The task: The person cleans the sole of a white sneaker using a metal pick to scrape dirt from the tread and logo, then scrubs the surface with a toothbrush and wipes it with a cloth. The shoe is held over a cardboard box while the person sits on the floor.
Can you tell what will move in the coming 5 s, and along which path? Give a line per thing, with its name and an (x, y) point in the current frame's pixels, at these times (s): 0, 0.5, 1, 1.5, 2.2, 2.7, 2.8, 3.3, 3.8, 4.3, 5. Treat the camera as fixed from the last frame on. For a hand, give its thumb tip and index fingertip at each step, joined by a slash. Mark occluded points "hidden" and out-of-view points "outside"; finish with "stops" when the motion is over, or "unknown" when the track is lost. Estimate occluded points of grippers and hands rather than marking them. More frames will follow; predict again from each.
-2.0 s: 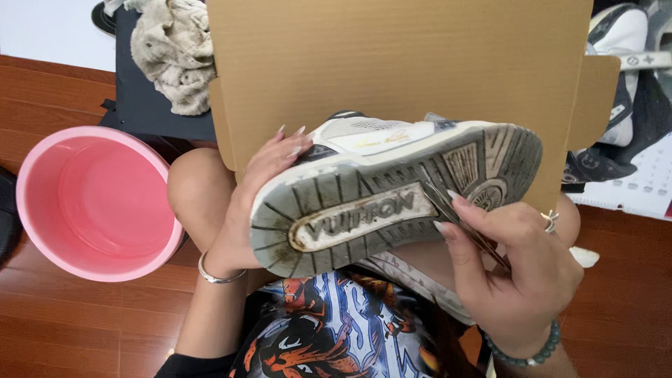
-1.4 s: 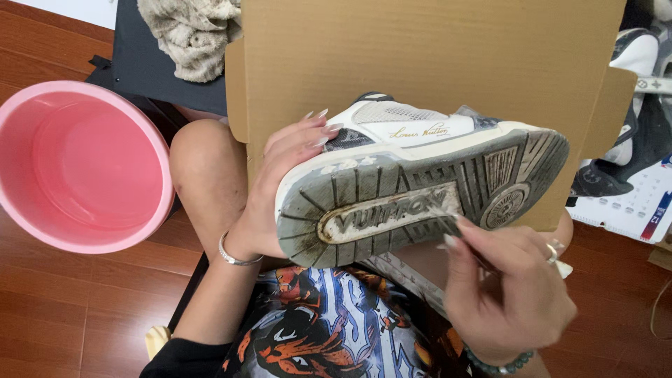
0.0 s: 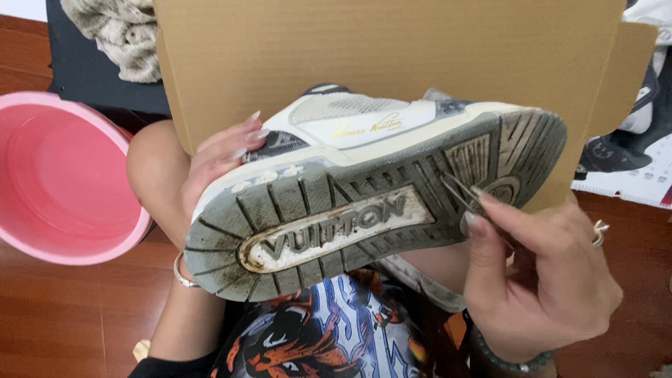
white sneaker with gray sole: (376, 195) (377, 196) (388, 194) (364, 198) (304, 198) (304, 198) (304, 196) (308, 201) (311, 198) (303, 199) (299, 196)
metal tweezers: (485, 214) (477, 205) (439, 273) (401, 279) (332, 240) (337, 246) (336, 244) (325, 246) (281, 271) (277, 269) (241, 241)
left hand: (249, 183)/(247, 157) (248, 187)/(247, 162) (275, 195)/(254, 163) (287, 267)/(244, 171) (275, 257)/(220, 166) (277, 255)/(217, 165) (276, 256)/(217, 166) (273, 257)/(218, 168) (278, 253)/(220, 165) (275, 255)/(215, 169) (281, 253)/(226, 187)
right hand: (472, 213)/(498, 205) (466, 195)/(486, 186) (436, 263)/(447, 251) (395, 269)/(401, 266) (355, 238)/(326, 227) (350, 257)/(339, 244) (347, 255)/(338, 244) (340, 245)/(319, 237) (298, 272)/(275, 272) (299, 274)/(271, 264) (265, 261)/(233, 238)

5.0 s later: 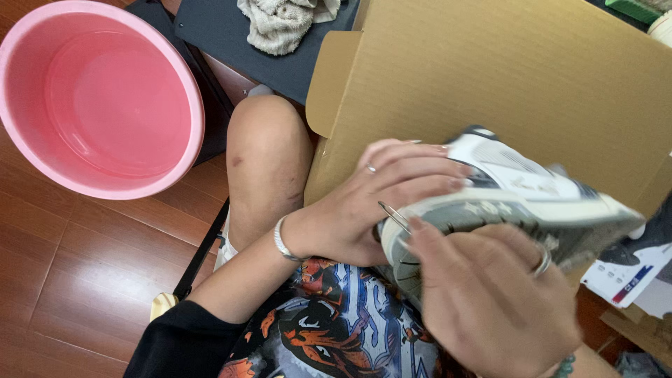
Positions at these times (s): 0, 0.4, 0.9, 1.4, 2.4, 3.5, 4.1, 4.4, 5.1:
white sneaker with gray sole: (506, 208) (508, 216) (517, 220) (515, 223) (501, 204) (507, 221) (502, 217) stops
metal tweezers: (416, 233) (544, 313) (495, 284) (489, 278) (485, 280) (486, 277) (476, 265) (485, 264) (466, 269)
left hand: (424, 252)/(450, 183) (429, 260)/(449, 182) (430, 258)/(454, 176) (428, 261)/(457, 176) (426, 255)/(449, 168) (428, 255)/(451, 170) (428, 257)/(450, 167) stops
right hand: (427, 256)/(424, 229) (544, 320)/(564, 301) (494, 283)/(507, 276) (491, 277)/(500, 267) (459, 265)/(458, 250) (497, 283)/(477, 272) (533, 278)/(480, 273) (518, 283)/(471, 275) (501, 297)/(462, 280)

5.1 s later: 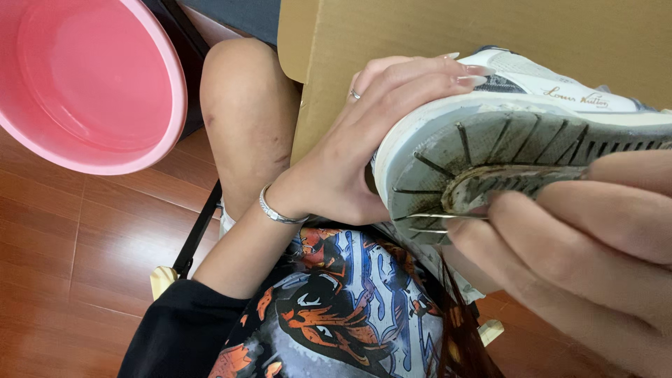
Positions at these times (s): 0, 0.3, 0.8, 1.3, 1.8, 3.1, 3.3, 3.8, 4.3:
metal tweezers: (478, 222) (544, 229) (494, 252) (502, 262) (489, 253) (493, 261) (485, 260) (476, 256) (503, 272)
left hand: (438, 211)/(452, 91) (436, 215)/(452, 91) (444, 217)/(455, 97) (437, 221)/(462, 92) (438, 211)/(450, 99) (438, 219)/(458, 101) (443, 221)/(459, 101) (444, 214)/(449, 104) (449, 215)/(448, 106)
right hand: (519, 251)/(473, 234) (541, 270)/(516, 231) (503, 271)/(494, 252) (510, 274)/(530, 252) (494, 270)/(492, 241) (511, 275)/(502, 242) (501, 280)/(502, 251) (492, 283)/(494, 246) (508, 275)/(516, 253)

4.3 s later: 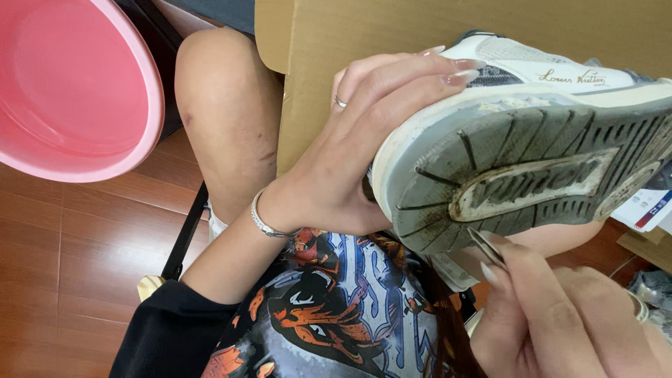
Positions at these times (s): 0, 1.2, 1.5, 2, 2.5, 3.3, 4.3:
white sneaker with gray sole: (527, 141) (576, 135) (617, 150) (608, 127) (592, 134) (585, 134) (595, 128)
metal tweezers: (502, 262) (487, 278) (516, 296) (602, 300) (562, 304) (570, 300) (578, 315)
left hand: (445, 206)/(439, 90) (471, 207)/(435, 147) (490, 240)/(486, 142) (499, 227)/(478, 153) (484, 212)/(465, 156) (482, 194)/(465, 151) (493, 192)/(482, 150)
right hand: (507, 265)/(515, 242) (495, 309)/(499, 265) (518, 297)/(532, 263) (595, 314)/(583, 269) (543, 310)/(543, 276) (565, 312)/(565, 275) (542, 287)/(566, 270)

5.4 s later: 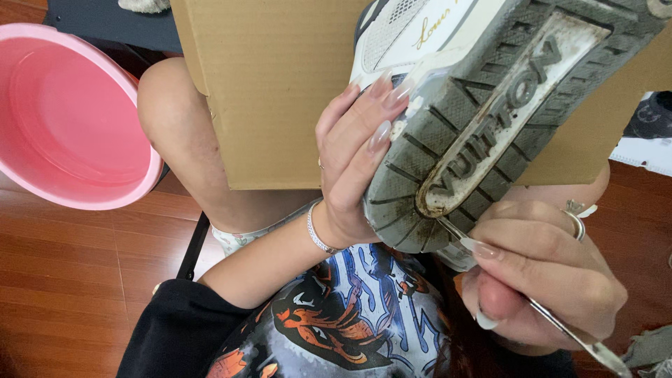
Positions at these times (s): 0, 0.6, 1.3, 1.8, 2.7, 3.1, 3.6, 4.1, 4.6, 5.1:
white sneaker with gray sole: (504, 88) (498, 89) (499, 94) (507, 97) (516, 102) (511, 102) (515, 105) (508, 99) stops
metal tweezers: (527, 298) (512, 291) (521, 336) (513, 293) (498, 310) (498, 321) (495, 329) (485, 331) (491, 341) (476, 337)
left hand: (420, 170)/(384, 136) (426, 171)/(380, 137) (414, 172)/(375, 141) (404, 172)/(376, 149) (405, 180)/(383, 158) (401, 176)/(377, 153) (404, 182)/(383, 161) (400, 177)/(378, 155) (399, 181)/(380, 159) (404, 184)/(383, 156)
right hand: (484, 280)/(504, 240) (469, 276)/(493, 237) (485, 285)/(478, 262) (466, 245)/(465, 235) (457, 252)/(448, 241) (453, 255)/(453, 247) (455, 268)/(447, 246) (433, 262)/(432, 241) (447, 276)/(441, 246) (429, 263)/(431, 238)

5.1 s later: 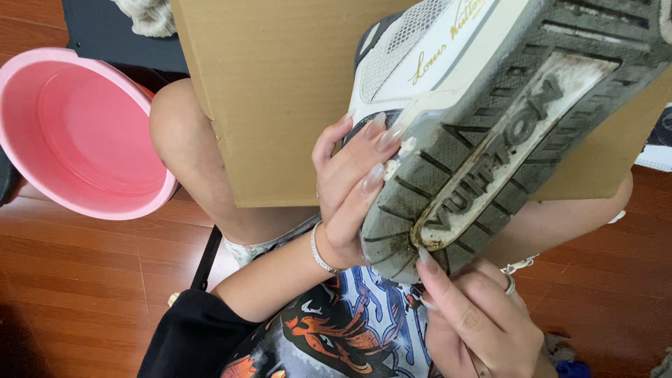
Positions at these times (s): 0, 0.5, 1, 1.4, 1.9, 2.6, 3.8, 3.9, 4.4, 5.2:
white sneaker with gray sole: (506, 120) (506, 116) (503, 114) (503, 111) (500, 109) (496, 106) (495, 106) (501, 102) (502, 83) (502, 83)
metal tweezers: (477, 362) (486, 353) (528, 314) (529, 323) (524, 318) (536, 297) (531, 310) (539, 319) (549, 318) (520, 327)
left hand: (400, 204)/(375, 178) (403, 198)/(375, 174) (411, 194)/(370, 175) (406, 196)/(370, 175) (407, 193)/(374, 170) (413, 195)/(367, 168) (407, 194)/(369, 170) (410, 190)/(374, 162) (402, 290)/(311, 133) (168, 4)/outside
right hand: (430, 281)/(429, 258) (452, 283)/(447, 263) (533, 332)/(570, 330) (519, 327)/(531, 296) (463, 301)/(520, 285) (500, 288)/(534, 262) (498, 299)/(534, 276) (506, 322)/(545, 289) (522, 333)/(554, 300) (504, 327)/(526, 317)

